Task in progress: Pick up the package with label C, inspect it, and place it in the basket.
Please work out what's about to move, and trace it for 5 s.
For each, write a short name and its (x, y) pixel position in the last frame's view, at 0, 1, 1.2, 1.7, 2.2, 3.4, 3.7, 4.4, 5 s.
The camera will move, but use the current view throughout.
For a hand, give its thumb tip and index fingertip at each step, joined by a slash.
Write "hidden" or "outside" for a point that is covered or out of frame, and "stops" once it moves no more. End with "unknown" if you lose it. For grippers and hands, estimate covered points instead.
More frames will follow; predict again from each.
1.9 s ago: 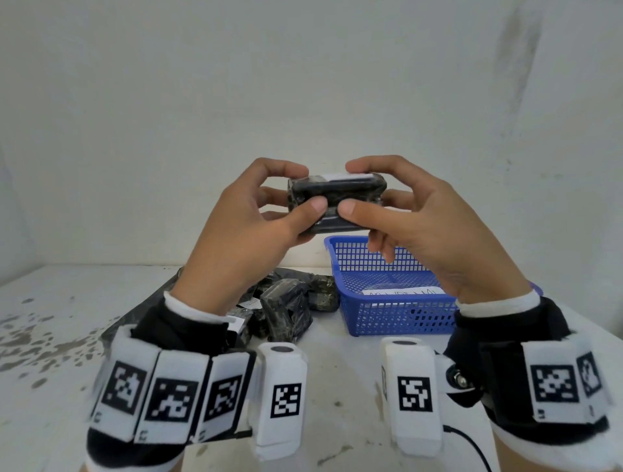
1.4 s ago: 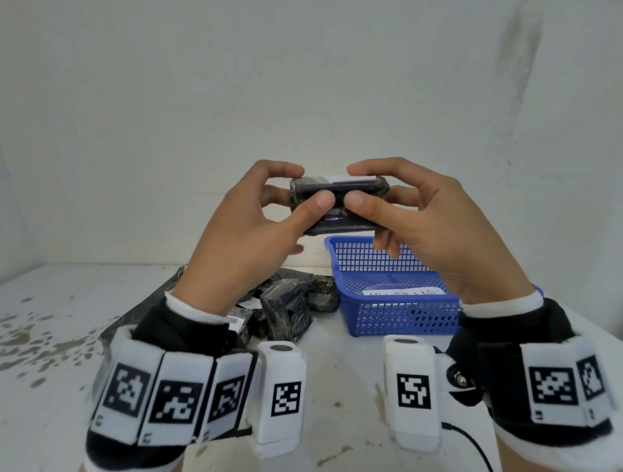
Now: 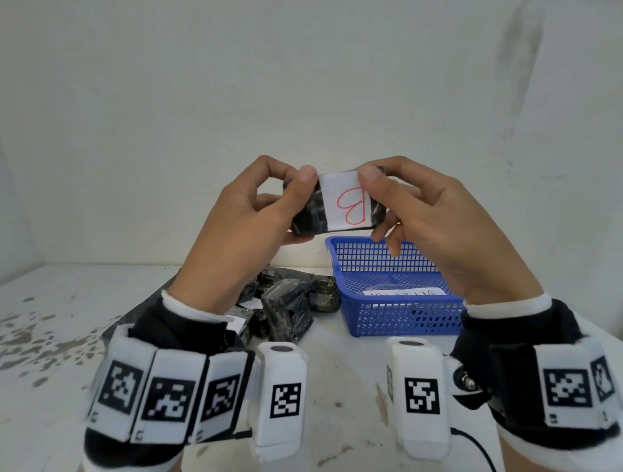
small black wrapped package with red B label: (336, 202) (335, 199) (337, 202) (332, 190) (333, 194) (336, 196) (343, 202) (334, 195) (332, 196)
left hand: (315, 174)/(308, 194) (339, 179)/(323, 185) (339, 170)/(323, 188) (324, 187)/(315, 172) (321, 176)/(320, 194) (331, 187)/(314, 175) (339, 194)/(319, 181) (333, 180)/(319, 179) (328, 188)/(302, 177)
right hand: (368, 171)/(351, 183) (344, 200)/(347, 170) (352, 187)/(349, 176) (357, 178)/(359, 145) (356, 174)/(352, 180) (354, 199)/(350, 166) (349, 202)/(353, 172) (341, 197)/(348, 167) (345, 192)/(355, 189)

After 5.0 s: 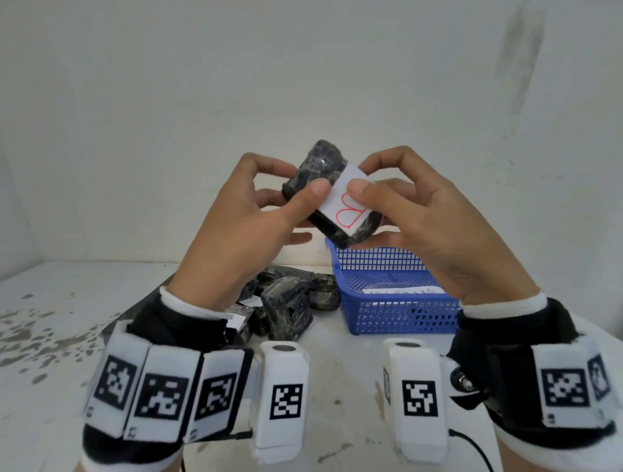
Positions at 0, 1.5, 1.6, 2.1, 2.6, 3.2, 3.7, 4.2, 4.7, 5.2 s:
small black wrapped package with red B label: (333, 194) (339, 195) (343, 201) (335, 178) (332, 194) (334, 210) (332, 191) (342, 204) (339, 193) (354, 194)
left hand: (330, 185)/(303, 174) (346, 176)/(332, 174) (340, 170)/(329, 182) (330, 190)/(301, 153) (325, 183)/(321, 168) (327, 190)/(318, 186) (323, 178)/(326, 154) (326, 159)/(326, 182) (331, 188)/(330, 174) (338, 176)/(341, 173)
right hand: (346, 189)/(356, 187) (349, 190)/(343, 166) (347, 197)/(345, 174) (341, 195)/(353, 144) (342, 194)/(345, 139) (348, 187)/(344, 145) (345, 188)/(343, 138) (349, 181)/(339, 169) (349, 197)/(359, 117) (350, 196)/(381, 181)

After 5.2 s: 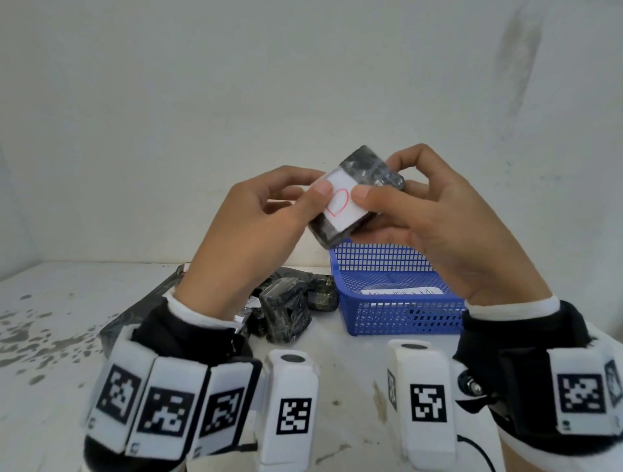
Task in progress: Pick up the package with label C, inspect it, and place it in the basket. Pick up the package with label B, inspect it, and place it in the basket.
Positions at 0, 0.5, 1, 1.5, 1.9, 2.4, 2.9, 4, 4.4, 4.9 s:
small black wrapped package with red B label: (352, 195) (344, 191) (342, 194) (397, 238) (385, 285) hidden hidden hidden hidden hidden
square black wrapped package with black B label: (284, 308) (284, 308) (284, 308) (284, 308) (284, 308) (284, 308) (289, 317) (349, 219) (327, 216) (333, 216)
left hand: (336, 178)/(339, 174) (326, 174)/(328, 183) (322, 172)/(323, 178) (355, 236)/(338, 233) (363, 275)/(349, 250) (362, 279)/(349, 256) (297, 295)/(266, 284) (319, 213)/(310, 213) (307, 210)/(303, 171) (330, 220)/(312, 161)
right hand: (348, 197)/(379, 182) (355, 187)/(352, 175) (360, 186)/(351, 176) (405, 239)/(406, 225) (388, 287)/(395, 284) (407, 300)/(395, 295) (399, 259)/(394, 261) (363, 214)/(361, 202) (341, 242)/(342, 174) (350, 240)/(345, 180)

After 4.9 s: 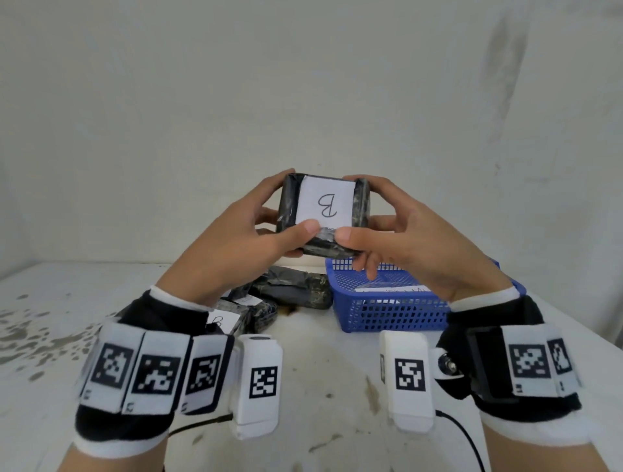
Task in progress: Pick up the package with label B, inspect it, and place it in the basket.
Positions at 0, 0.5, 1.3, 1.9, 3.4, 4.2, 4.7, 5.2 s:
square black wrapped package with black B label: (323, 215) (325, 214) (326, 222) (326, 225) (319, 213) (324, 200) (319, 212) (318, 222)
left hand: (321, 219)/(305, 163) (310, 200)/(303, 174) (319, 204)/(300, 184) (314, 187)/(297, 184) (313, 179)/(310, 185) (308, 184)/(302, 165) (314, 190)/(297, 175) (318, 182)/(299, 180)
right hand: (340, 237)/(336, 182) (332, 220)/(337, 178) (332, 231)/(334, 182) (343, 193)/(337, 181) (329, 199)/(336, 200) (338, 206)/(345, 155) (331, 204)/(337, 171) (336, 194)/(339, 181)

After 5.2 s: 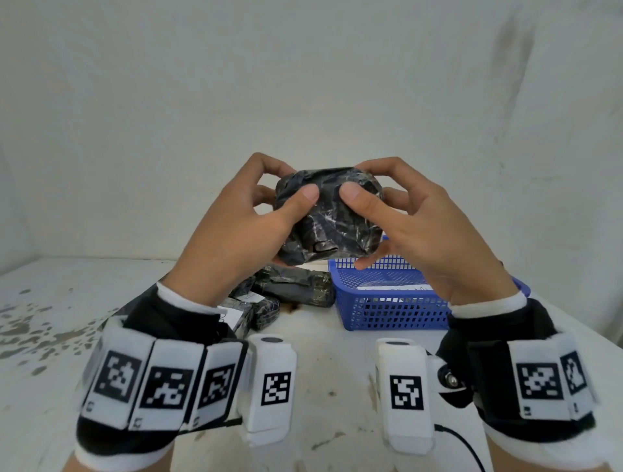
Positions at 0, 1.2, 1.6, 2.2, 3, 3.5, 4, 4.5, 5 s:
square black wrapped package with black B label: (328, 215) (332, 193) (327, 199) (332, 181) (329, 197) (324, 214) (320, 196) (319, 203) (332, 182)
left hand: (325, 177)/(306, 175) (327, 183)/(320, 178) (314, 177)/(317, 185) (324, 190)/(294, 156) (318, 183)/(318, 150) (324, 155)/(322, 165) (301, 161)/(307, 179) (304, 164)/(308, 185) (337, 206)/(305, 152)
right hand: (343, 189)/(345, 177) (337, 188)/(342, 162) (345, 179)/(334, 168) (354, 182)/(371, 130) (345, 195)/(353, 153) (344, 182)/(351, 171) (349, 173)/(345, 154) (342, 183)/(341, 194) (366, 165)/(353, 187)

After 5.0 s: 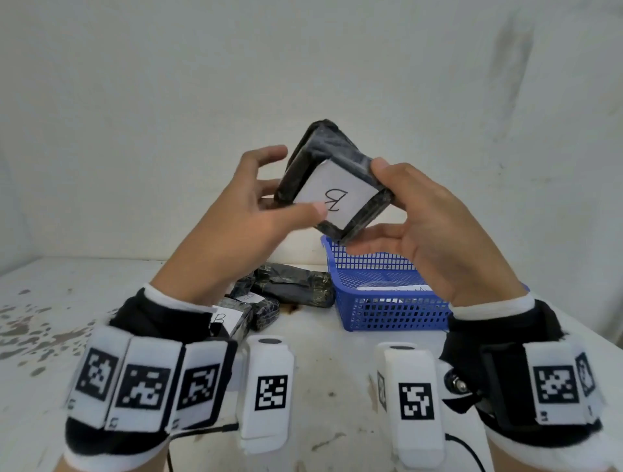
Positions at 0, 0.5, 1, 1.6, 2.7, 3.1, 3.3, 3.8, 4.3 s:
square black wrapped package with black B label: (332, 182) (321, 210) (327, 193) (325, 190) (333, 187) (328, 195) (325, 202) (330, 207) (327, 218)
left hand: (338, 206)/(305, 153) (331, 210)/(315, 156) (312, 169)/(317, 169) (319, 162)/(324, 173) (326, 180)/(312, 159) (313, 187)/(300, 167) (307, 184)/(297, 169) (324, 185)/(320, 158) (321, 180)/(312, 173)
right hand: (366, 166)/(353, 188) (343, 177)/(327, 171) (336, 181)/(334, 165) (339, 184)/(337, 161) (344, 186)/(358, 132) (353, 180)/(351, 144) (350, 188)/(348, 154) (340, 197)/(344, 158) (346, 189)/(335, 169)

